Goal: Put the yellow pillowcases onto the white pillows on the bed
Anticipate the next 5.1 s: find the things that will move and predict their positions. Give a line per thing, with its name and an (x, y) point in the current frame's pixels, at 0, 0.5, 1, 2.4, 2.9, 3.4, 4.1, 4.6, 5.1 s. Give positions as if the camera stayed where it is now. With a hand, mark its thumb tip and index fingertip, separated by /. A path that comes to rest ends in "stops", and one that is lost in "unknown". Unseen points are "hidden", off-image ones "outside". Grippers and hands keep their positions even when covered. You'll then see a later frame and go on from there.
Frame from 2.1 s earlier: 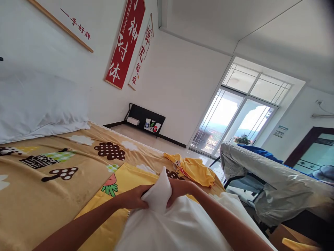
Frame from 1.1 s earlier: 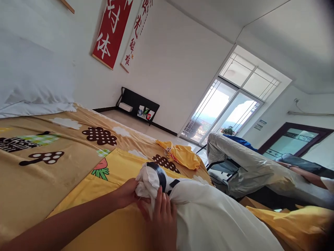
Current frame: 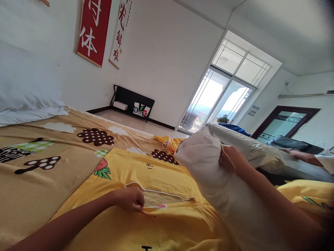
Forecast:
white pillow: (235, 199) (223, 210) (216, 211) (214, 205) (211, 200) (207, 195) (204, 197) (198, 202) (216, 216)
yellow pillowcase with carrot print: (146, 202) (141, 213) (127, 219) (125, 222) (136, 222) (131, 212) (122, 205) (124, 204) (140, 218)
left hand: (140, 209)/(137, 215) (131, 188)/(133, 188) (141, 172)/(138, 176) (141, 202)/(142, 199) (163, 201)/(152, 203) (153, 199)/(143, 204) (141, 169)/(145, 165) (153, 179)/(152, 180) (161, 222)/(149, 223)
right hand: (215, 154)/(212, 155) (158, 183)/(158, 184) (157, 188)/(153, 183) (181, 199)/(169, 184) unknown

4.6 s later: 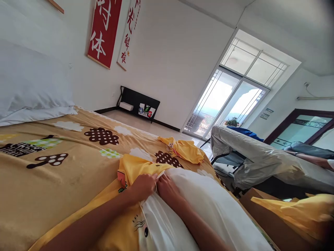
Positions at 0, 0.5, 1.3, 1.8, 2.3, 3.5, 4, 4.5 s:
white pillow: (204, 209) (223, 227) hidden hidden (226, 238) (216, 235) (224, 241) (194, 229)
yellow pillowcase with carrot print: (125, 206) (131, 211) (157, 247) (145, 221) (130, 210) (124, 220) (133, 226) (128, 232)
left hand: (156, 181)/(155, 182) (163, 227)/(151, 227) outside outside outside/(139, 248) outside outside outside
right hand: (157, 183)/(152, 178) outside/(175, 247) unknown

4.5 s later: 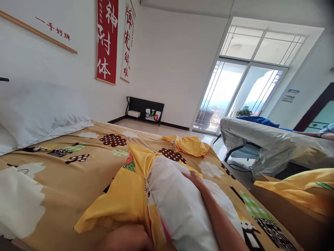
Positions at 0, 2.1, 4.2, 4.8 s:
white pillow: (188, 206) (208, 181) (203, 207) (198, 207)
yellow pillowcase with carrot print: (128, 195) (145, 176) (151, 174) (165, 181)
right hand: (180, 171)/(182, 174) (164, 166)/(165, 151) (184, 162)/(190, 173) unknown

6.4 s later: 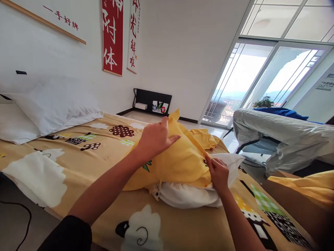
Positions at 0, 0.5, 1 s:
white pillow: (196, 192) (196, 177) (197, 152)
yellow pillowcase with carrot print: (172, 160) (153, 130) (135, 119)
left hand: (179, 137)/(166, 125) (143, 86)/(130, 82) (123, 73)/(113, 66)
right hand: (206, 159)/(205, 166) (216, 161)/(217, 158) (227, 121)/(230, 117)

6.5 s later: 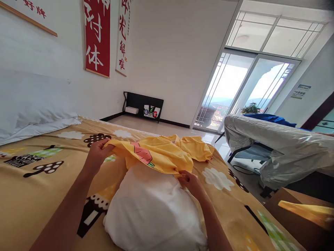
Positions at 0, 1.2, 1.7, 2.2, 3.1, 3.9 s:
white pillow: (154, 206) (154, 206) (154, 206) (154, 206) (160, 211) (172, 201)
yellow pillowcase with carrot print: (157, 155) (162, 160) (163, 163) (163, 164) (162, 164) (157, 163)
left hand: (117, 144)/(114, 146) (106, 146)/(110, 148) unknown
right hand: (179, 177)/(177, 174) (210, 179)/(207, 180) unknown

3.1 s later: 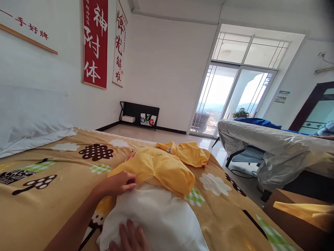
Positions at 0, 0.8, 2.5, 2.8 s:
white pillow: (154, 216) (163, 199) (152, 209) (148, 214)
yellow pillowcase with carrot print: (157, 171) (149, 168) stops
left hand: (134, 186)/(131, 190) (135, 222)/(151, 176) (153, 202)/(140, 208) (154, 187)/(151, 193)

